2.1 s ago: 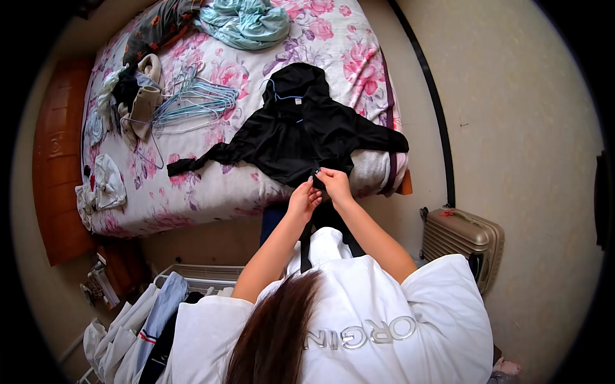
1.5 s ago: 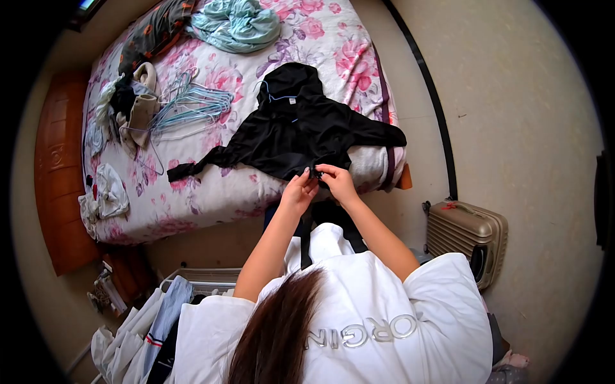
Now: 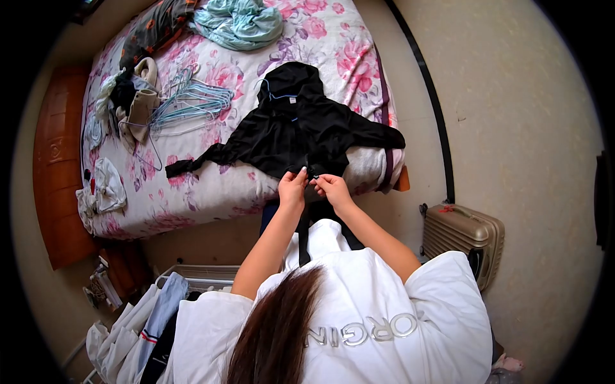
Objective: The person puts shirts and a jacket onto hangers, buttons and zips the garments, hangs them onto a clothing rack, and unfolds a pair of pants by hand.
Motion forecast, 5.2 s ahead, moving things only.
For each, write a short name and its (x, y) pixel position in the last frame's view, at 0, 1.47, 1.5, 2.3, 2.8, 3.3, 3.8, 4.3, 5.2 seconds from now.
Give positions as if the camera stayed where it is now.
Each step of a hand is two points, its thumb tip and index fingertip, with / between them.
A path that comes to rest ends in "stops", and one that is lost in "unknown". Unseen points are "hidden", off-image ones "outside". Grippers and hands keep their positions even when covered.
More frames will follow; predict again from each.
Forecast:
black hooded jacket: (298, 132) (298, 135) (298, 136) (292, 140) (284, 140) (296, 139) (301, 157) (302, 143) (303, 143)
blue clothes hanger: (275, 98) (275, 98) (275, 98) (275, 98) (275, 98) (275, 98) (275, 98) (285, 83) (276, 70)
left hand: (303, 168)/(301, 169) (311, 180)/(313, 190) (311, 180)/(313, 191) (288, 208)/(288, 221) (281, 190)/(287, 202) (238, 234)/(239, 252) (244, 253)/(243, 259) (258, 250)/(260, 252) (260, 151)/(259, 146)
right hand: (316, 178)/(311, 182) (319, 180)/(319, 189) (319, 180)/(318, 189) (294, 219)/(297, 212) (287, 194)/(290, 197) (328, 86)/(331, 90) (324, 124)/(329, 124) (309, 89)/(311, 80) (315, 95)/(313, 86)

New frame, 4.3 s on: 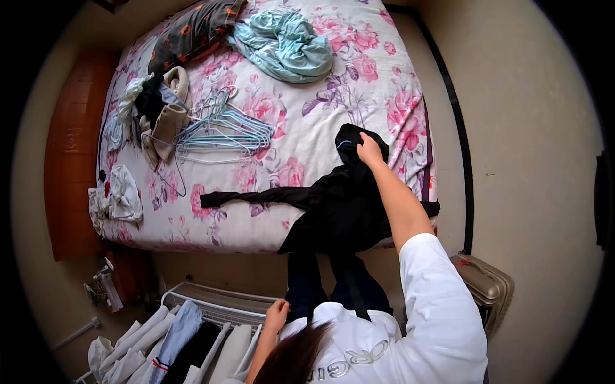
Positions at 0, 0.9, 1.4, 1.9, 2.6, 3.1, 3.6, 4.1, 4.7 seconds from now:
black hooded jacket: (344, 202) (352, 211) (314, 236) (256, 266) (183, 244) (181, 287) (237, 361) outside outside
blue clothes hanger: (344, 145) (365, 165) hidden hidden (47, 300) (79, 353) outside outside hidden
left hand: (287, 304)/(288, 305) (299, 203)/(298, 197) (222, 234)/(213, 218) (200, 230)/(196, 227) (100, 254)/(104, 253) (120, 329)/(120, 327) outside outside outside
right hand: (359, 144)/(362, 133) (375, 167)/(374, 154) (381, 219)/(369, 177) (129, 307)/(70, 227) (185, 218)/(201, 198) (160, 249)/(164, 238) (201, 378)/(199, 371) outside unknown

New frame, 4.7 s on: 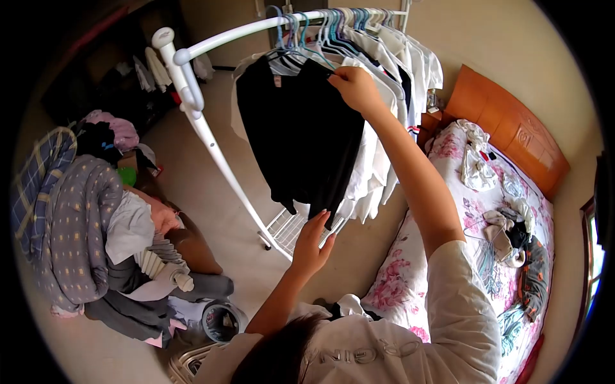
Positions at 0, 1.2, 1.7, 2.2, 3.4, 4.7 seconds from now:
black hooded jacket: (300, 134) (327, 141) (327, 141) hidden hidden hidden
blue clothes hanger: (282, 48) (312, 49) hidden hidden hidden hidden
white pants: (478, 171) (478, 171) (478, 171) (478, 171) (478, 171) (473, 196)
left hand: (333, 234)/(327, 213) (428, 226)/(430, 222) (463, 238)/(463, 236) (473, 201)/(474, 202) (468, 187)/(474, 183) (455, 211)/(455, 210)
right hand: (329, 79)/(333, 81) (430, 281)/(437, 275) (452, 255)/(458, 253) (461, 245)/(465, 247) (455, 236)/(454, 242) (464, 272)/(467, 275)

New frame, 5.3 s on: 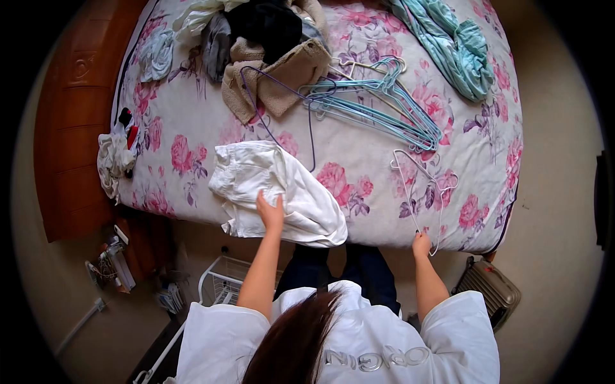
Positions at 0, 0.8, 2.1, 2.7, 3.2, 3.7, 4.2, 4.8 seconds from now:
white pants: (274, 195) (313, 217) (412, 260) (392, 296) (440, 328) (456, 331) (485, 352) (480, 347)
white clothes hanger: (423, 196) outside stops
left hand: (280, 195)/(260, 191) (347, 264)/(341, 252) (408, 295)/(395, 291) (394, 306)/(387, 299) (361, 294)/(381, 266) (337, 303)/(355, 268) (407, 325)/(417, 290) (366, 280)/(379, 276)
right hand: (417, 233)/(420, 235) (335, 221)/(342, 198) (416, 284)/(443, 250) (427, 285)/(429, 276) (519, 371)/outside unknown

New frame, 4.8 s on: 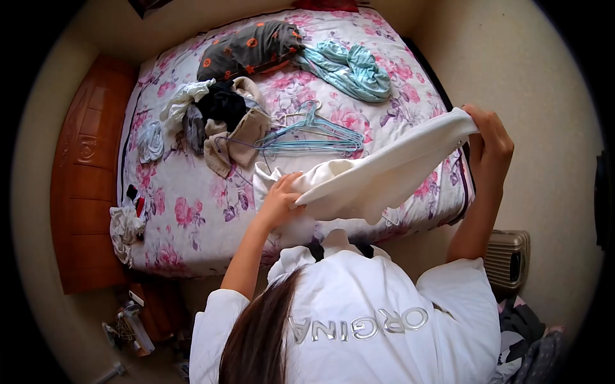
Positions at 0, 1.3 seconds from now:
white pants: (370, 180) (380, 127)
left hand: (301, 206)/(305, 198) (245, 194)/(247, 183)
right hand: (471, 120)/(468, 107) (513, 106)/(512, 101)

